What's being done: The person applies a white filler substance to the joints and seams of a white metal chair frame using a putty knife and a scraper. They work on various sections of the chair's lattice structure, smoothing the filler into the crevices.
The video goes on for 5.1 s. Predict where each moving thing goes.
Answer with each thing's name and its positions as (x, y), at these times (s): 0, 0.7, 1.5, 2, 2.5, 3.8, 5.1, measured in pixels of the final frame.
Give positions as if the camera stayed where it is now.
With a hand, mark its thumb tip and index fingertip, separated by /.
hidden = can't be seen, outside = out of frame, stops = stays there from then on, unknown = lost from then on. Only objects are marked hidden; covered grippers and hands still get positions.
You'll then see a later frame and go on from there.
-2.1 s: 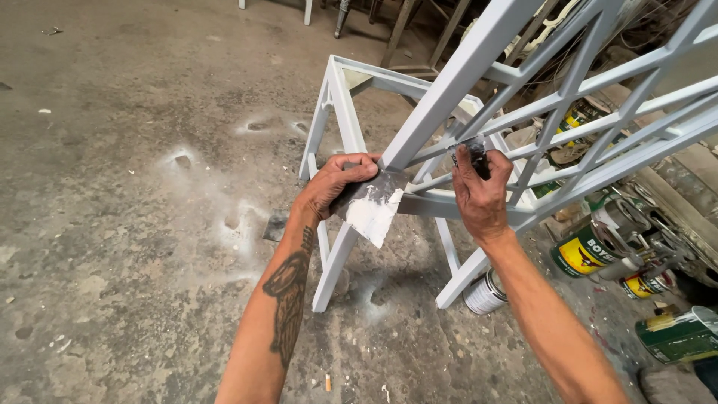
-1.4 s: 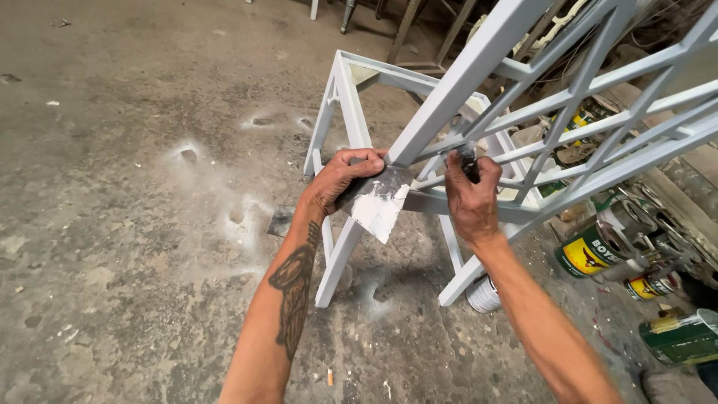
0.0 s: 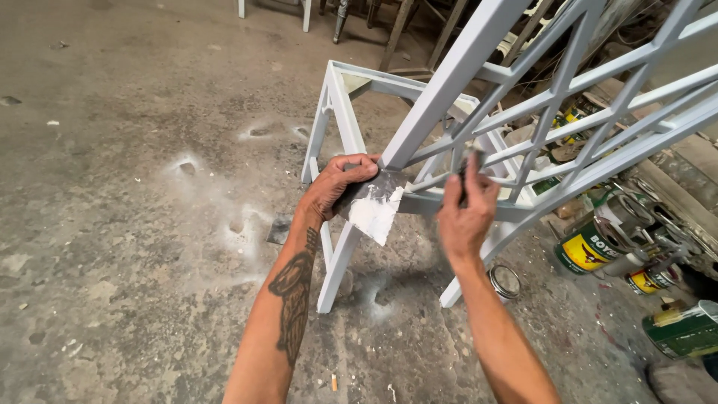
wide metal scraper with white filler: (372, 205) (374, 204) (520, 207) (555, 222) (535, 197) (446, 161) (442, 163)
small dark-handled putty knife: (468, 160) (466, 169) (559, 222) (572, 242) (579, 213) outside (566, 46)
left hand: (378, 170)/(372, 177) (380, 168)/(373, 176) (515, 168)/(507, 166) (562, 194)/(548, 179) (542, 174)/(543, 160) (451, 134)/(451, 132) (449, 141)/(450, 132)
right hand: (449, 179)/(464, 152) (456, 182)/(467, 157) (560, 262)/(552, 227) (560, 263)/(552, 237) (570, 248)/(570, 208) (629, 20)/outside (563, 75)/(547, 52)

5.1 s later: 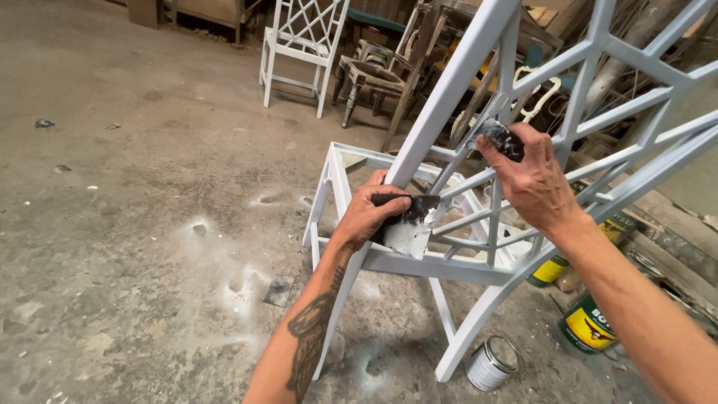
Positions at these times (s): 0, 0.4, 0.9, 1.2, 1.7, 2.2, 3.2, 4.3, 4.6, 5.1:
wide metal scraper with white filler: (407, 223) (408, 224) (406, 226) (405, 225) (406, 226) (404, 227) (431, 222) (443, 248) (428, 217) (394, 240)
small dark-handled putty knife: (495, 137) (522, 132) (506, 126) (482, 154) (510, 142) (502, 128) (466, 242) (469, 257) (448, 276) (475, 176)
left hand: (411, 205)/(413, 199) (413, 205)/(414, 199) (411, 207)/(412, 199) (410, 207)/(412, 200) (409, 207)/(411, 199) (409, 207)/(411, 199) (425, 193)/(426, 182) (444, 235)/(452, 220) (421, 210)/(427, 195) (398, 219)/(401, 214)
right hand: (497, 157)/(481, 141) (506, 152)/(508, 123) (487, 146)/(488, 114) (463, 175)/(463, 145) (491, 162)/(494, 131) (487, 145)/(487, 117) (467, 269)/(459, 240) (461, 288)/(454, 257) (445, 299)/(434, 270) (471, 194)/(461, 174)

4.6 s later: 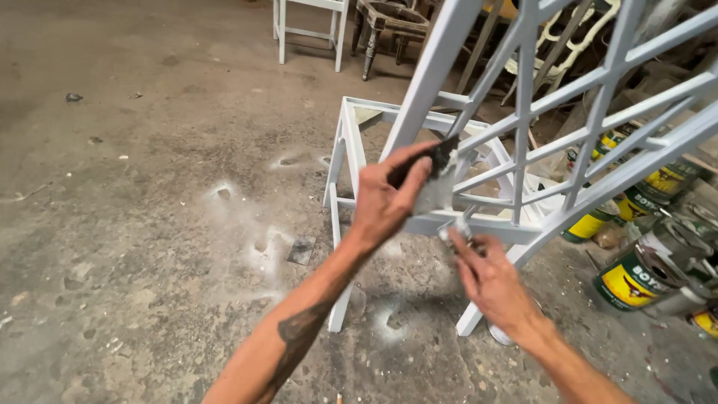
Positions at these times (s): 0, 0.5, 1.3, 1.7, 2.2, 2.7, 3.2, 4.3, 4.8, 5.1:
wide metal scraper with white filler: (433, 175) (400, 200) (401, 203) (399, 208) (398, 206) (402, 182) (396, 180) (383, 190) stops
small dark-handled putty knife: (461, 237) (492, 125) (488, 135) (478, 146) (469, 157) (441, 201) (484, 166) (455, 166) (489, 139) (492, 115)
left hand: (425, 167)/(432, 150) (404, 177)/(408, 172) (406, 180)/(408, 175) (404, 182)/(407, 178) (403, 185)/(406, 179) (392, 145)/(396, 138) (387, 143)/(391, 135) (380, 153)/(389, 155) stops
right hand: (456, 260)/(446, 230) (487, 145)/(476, 123) (483, 153)/(472, 135) (479, 161)/(464, 144) (473, 171)/(458, 156) (451, 227)/(440, 194) (466, 192)/(467, 161) (439, 186)/(437, 156) (469, 164)/(475, 132) (470, 139)/(474, 105)

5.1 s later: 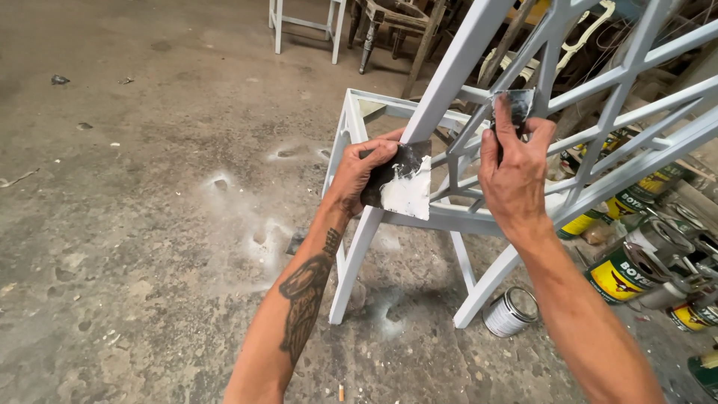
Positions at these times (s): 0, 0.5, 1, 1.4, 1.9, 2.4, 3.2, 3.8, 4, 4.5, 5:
wide metal scraper with white filler: (401, 180) (401, 180) (373, 156) (321, 235) (338, 272) (340, 253) (368, 245) (382, 251) (402, 265) (408, 266) (418, 264)
small dark-handled putty knife: (513, 110) (470, 156) (495, 197) (445, 239) (407, 268) (402, 265) (391, 259) (425, 223) (430, 196) (428, 185) (434, 185)
left hand: (401, 146)/(408, 148) (402, 145)/(409, 147) (354, 129)/(367, 130) (307, 212)/(315, 220) (338, 267)/(341, 257) (330, 236)/(328, 233) (365, 236)/(364, 222) (379, 242)/(380, 230) (401, 259)/(406, 248) (404, 264)/(411, 255) (414, 267)/(420, 257)
right hand: (490, 133)/(495, 99) (454, 174)/(456, 145) (484, 215)/(491, 185) (446, 260)/(442, 230) (416, 271)/(404, 258) (381, 250)/(370, 251) (389, 275)/(382, 250) (411, 238)/(414, 217) (420, 205)/(422, 189) (420, 192)/(416, 179) (425, 196)/(428, 180)

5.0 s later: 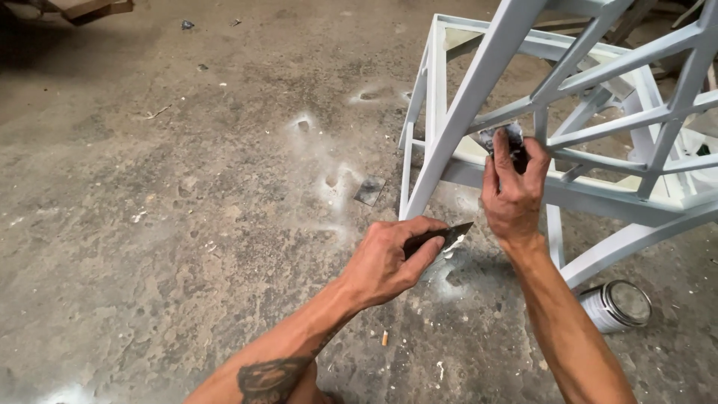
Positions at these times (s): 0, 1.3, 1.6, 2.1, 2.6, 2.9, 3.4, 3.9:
wide metal scraper with white filler: (447, 241) (453, 250) (458, 250) (456, 249) (457, 253) stops
small dark-handled putty knife: (506, 143) (535, 138) (538, 138) (518, 135) (496, 144) (480, 152) (527, 134) (507, 158)
left hand: (440, 244)/(452, 233) (445, 249)/(459, 240) (452, 252)/(466, 242) (450, 252)/(464, 242) (446, 254)/(462, 247) (447, 254)/(464, 245) (451, 258)/(468, 248) (459, 251)/(469, 246)
right hand: (491, 156)/(497, 135) (523, 154)/(519, 135) (514, 151)/(534, 123) (490, 144)/(508, 118) (469, 154)/(481, 130) (460, 163)/(471, 137) (501, 145)/(524, 116) (485, 183)/(498, 148)

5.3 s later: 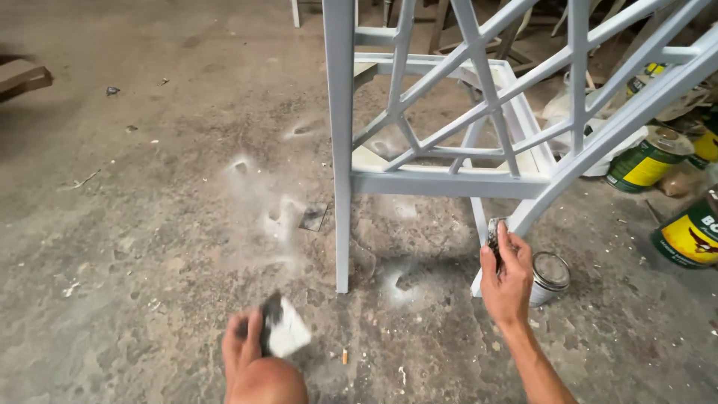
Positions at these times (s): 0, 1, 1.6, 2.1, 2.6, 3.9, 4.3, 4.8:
wide metal scraper with white filler: (283, 327) (415, 328) (384, 293) (373, 240) (375, 239) (355, 266) stops
small dark-handled putty knife: (496, 237) (430, 207) (440, 207) (434, 230) (431, 256) (416, 190) (400, 171) (405, 169)
left hand: (254, 310)/(259, 316) (421, 322)/(419, 325) (387, 280)/(390, 279) (352, 222)/(356, 220) (354, 212)/(358, 198) (356, 254)/(367, 247) (354, 255)/(367, 249) (350, 253)/(365, 244)
right hand: (485, 252)/(499, 227) (428, 226)/(424, 198) (436, 222)/(431, 200) (433, 254)/(424, 219) (415, 269)/(408, 260) (419, 202)/(426, 204) (402, 176)/(417, 182) (408, 173)/(419, 176)

